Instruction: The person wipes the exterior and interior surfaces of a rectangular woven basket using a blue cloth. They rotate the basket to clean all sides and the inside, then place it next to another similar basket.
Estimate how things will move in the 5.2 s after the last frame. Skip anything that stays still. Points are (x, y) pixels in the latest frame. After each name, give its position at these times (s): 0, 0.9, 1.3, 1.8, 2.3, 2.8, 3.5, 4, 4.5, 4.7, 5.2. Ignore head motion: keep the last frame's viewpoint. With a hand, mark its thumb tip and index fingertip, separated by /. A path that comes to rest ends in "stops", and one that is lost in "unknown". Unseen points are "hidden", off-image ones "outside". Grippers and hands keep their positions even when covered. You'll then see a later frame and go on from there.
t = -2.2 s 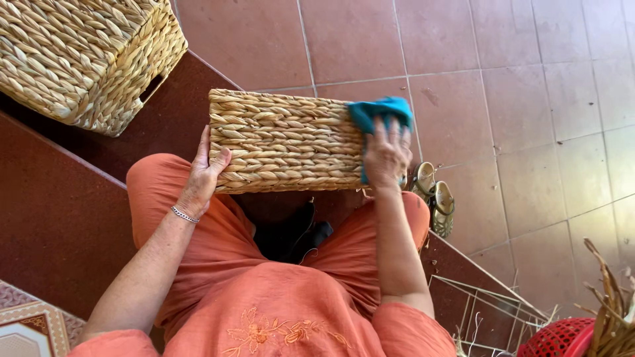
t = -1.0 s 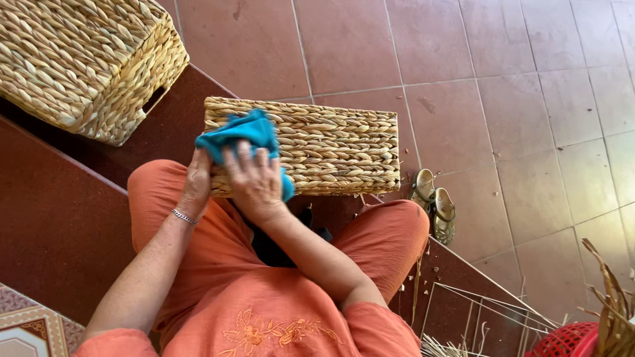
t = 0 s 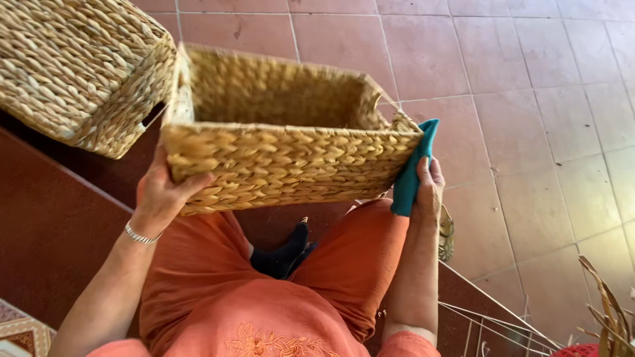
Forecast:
rectangular woven basket: (288, 134) (205, 140) (143, 109) (97, 134) (84, 143) (87, 138) (219, 144) (233, 133) (234, 129) (235, 133) (233, 127)
blue cloth: (413, 167) (362, 164) (332, 144) (284, 137) (206, 145) (185, 165) (335, 181) (279, 143) (284, 138) (305, 134) (225, 163)
left hand: (210, 176)/(192, 140) (25, 226)/(40, 188) (54, 246)/(4, 187) (52, 252)/(27, 258) (54, 251)/(36, 255) (66, 255)/(50, 261) (132, 252)/(115, 261) (155, 223)/(149, 225) (162, 218)/(153, 216) (164, 215)/(155, 215) (159, 226)/(155, 224)
right hand: (425, 157)/(417, 152) (363, 140)/(360, 138) (334, 127)/(335, 118) (284, 131)/(290, 122) (218, 160)/(201, 144) (207, 171)/(194, 160) (338, 182)/(340, 169) (266, 179)/(271, 162) (295, 157)/(291, 140) (303, 151)/(305, 139) (252, 180)/(235, 172)

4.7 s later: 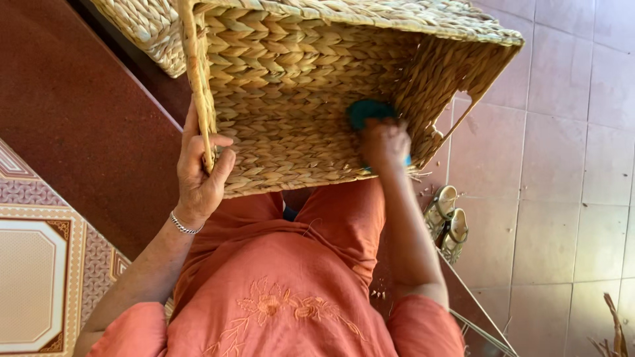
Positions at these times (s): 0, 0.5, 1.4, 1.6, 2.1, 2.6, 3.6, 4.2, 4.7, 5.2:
rectangular woven basket: (327, 91) (325, 86) (320, 87) (324, 90) (323, 80) (312, 81) hidden (327, 84) (319, 82) (333, 84)
blue cloth: (371, 117) (288, 122) (330, 116) (382, 118) (240, 133) (384, 123) (358, 119) (341, 131) (293, 169) (319, 146)
left hand: (235, 152)/(229, 148) (228, 161)/(225, 158) (226, 159)/(222, 148) (229, 155)/(225, 143) (231, 154)/(226, 140) (222, 125)/(219, 130) unknown
right hand: (364, 133)/(368, 122) (308, 146)/(294, 134) (335, 139)/(331, 117) (377, 140)/(379, 122) (256, 165)/(242, 153) (385, 143)/(385, 128) (356, 147)/(357, 125) (349, 158)/(346, 133) (309, 194)/(288, 180) (319, 177)/(307, 158)

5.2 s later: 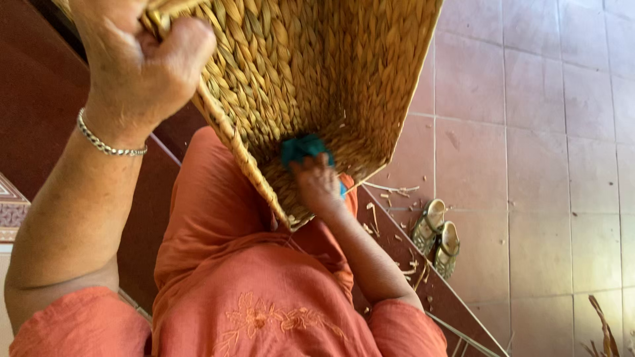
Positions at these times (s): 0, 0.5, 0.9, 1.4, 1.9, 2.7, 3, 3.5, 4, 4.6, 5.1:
rectangular woven basket: (303, 84) (298, 87) (279, 88) (305, 71) (291, 67) (349, 63) (333, 55) (321, 59) (325, 55) (329, 52) (329, 45)
blue cloth: (306, 153) (342, 119) (280, 179) (328, 143) (299, 160) (286, 153) (333, 127) (273, 162) (285, 145) (317, 144) (285, 146)
left hand: (180, 22)/(186, 17) (154, 40)/(161, 38) (141, 13)/(143, 15) outside (270, 179)/(220, 120) (271, 133)/(247, 59) (266, 141)/(242, 73) (265, 151)/(239, 88) (274, 153)/(240, 96) (270, 149)/(236, 87) (244, 57)/outside
right hand: (307, 183)/(294, 165) (338, 146)/(338, 121) (295, 205)/(277, 189) (328, 174)/(320, 158) (309, 193)/(298, 173) (285, 184)/(282, 163) (326, 146)/(332, 133) (279, 185)/(273, 168) (287, 177)/(285, 163) (317, 167)/(313, 155) (294, 162)/(293, 141)

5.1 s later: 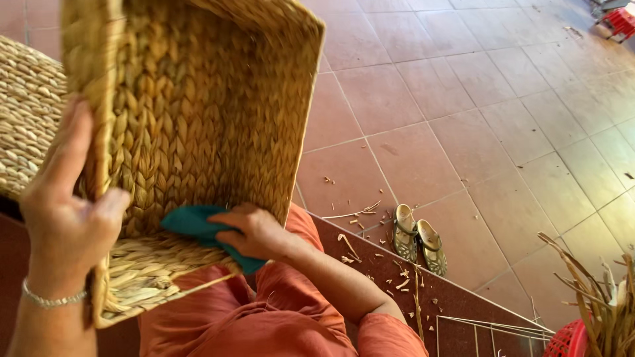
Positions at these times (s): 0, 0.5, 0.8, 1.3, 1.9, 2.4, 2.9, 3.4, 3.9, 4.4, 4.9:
rectangular woven basket: (193, 134) (235, 177) (224, 186) (216, 188) (217, 193) (204, 186) (207, 177) (225, 180) (205, 188) (216, 181) (214, 187)
blue cloth: (206, 228) (297, 139) (266, 209) (266, 196) (208, 253) (293, 162) (202, 244) (283, 179) (261, 177) (195, 263) (287, 160)
left hand: (107, 184)/(91, 113) (209, 184)/(220, 127) (209, 225)/(210, 160) (156, 266)/(164, 226) (150, 212)/(173, 185) (149, 236)/(133, 202) (140, 250)/(117, 222) (151, 241)/(136, 215) (118, 273)/(88, 256) (128, 260)/(99, 244) (135, 266)/(103, 244)
right hand: (222, 237)/(213, 220) (298, 171)/(296, 151) (276, 240)/(265, 226) (287, 219)/(275, 205) (229, 272)/(209, 270) (301, 183)/(298, 160) (228, 258)/(206, 254) (282, 206)/(276, 191) (281, 192)/(266, 181) (186, 295)/(190, 286) (289, 181)/(286, 169)

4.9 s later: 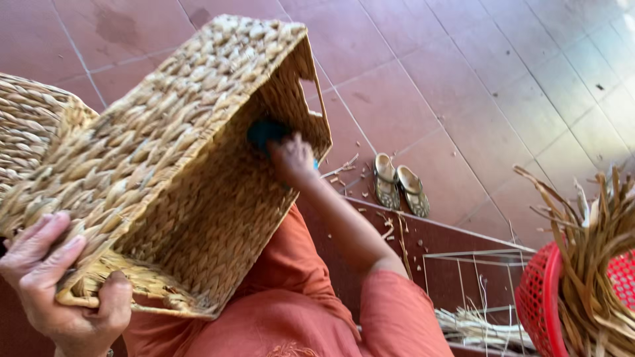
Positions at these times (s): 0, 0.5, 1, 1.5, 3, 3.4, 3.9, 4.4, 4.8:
rectangular woven basket: (189, 174) (177, 185) (191, 177) hidden (184, 189) (187, 200) (184, 186) (169, 208) (77, 262)
blue cloth: (270, 137) (225, 202) (212, 216) (272, 141) (237, 201) (262, 177) (268, 158) (214, 251) (239, 149)
left hand: (114, 266)/(71, 247) (121, 266)/(91, 240) (122, 265)/(89, 240) unknown
right hand: (275, 159)/(270, 147) (252, 212)/(234, 206) (213, 248)/(197, 238) (281, 166)/(273, 150) (266, 214)/(250, 204) (271, 202)/(261, 191) (288, 175)/(274, 165) (247, 255)/(222, 250) (259, 170)/(249, 151)

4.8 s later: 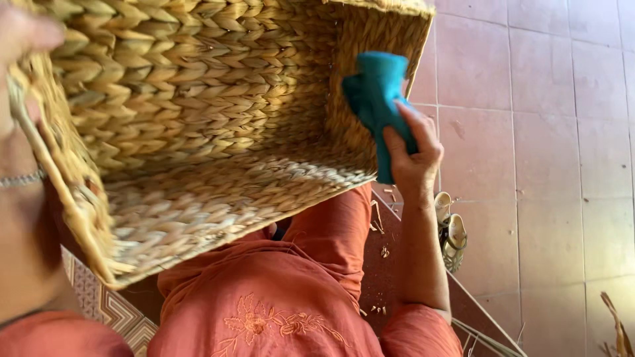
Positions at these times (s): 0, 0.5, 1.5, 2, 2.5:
rectangular woven basket: (223, 119) (221, 122) (285, 92) (274, 94) (267, 94)
blue cloth: (379, 104) (339, 156) (340, 209) (329, 127) (343, 117)
right hand: (381, 134)/(388, 111) (346, 157)/(353, 140) (355, 207)/(357, 189) (324, 166)/(320, 139) (354, 140)/(345, 121)

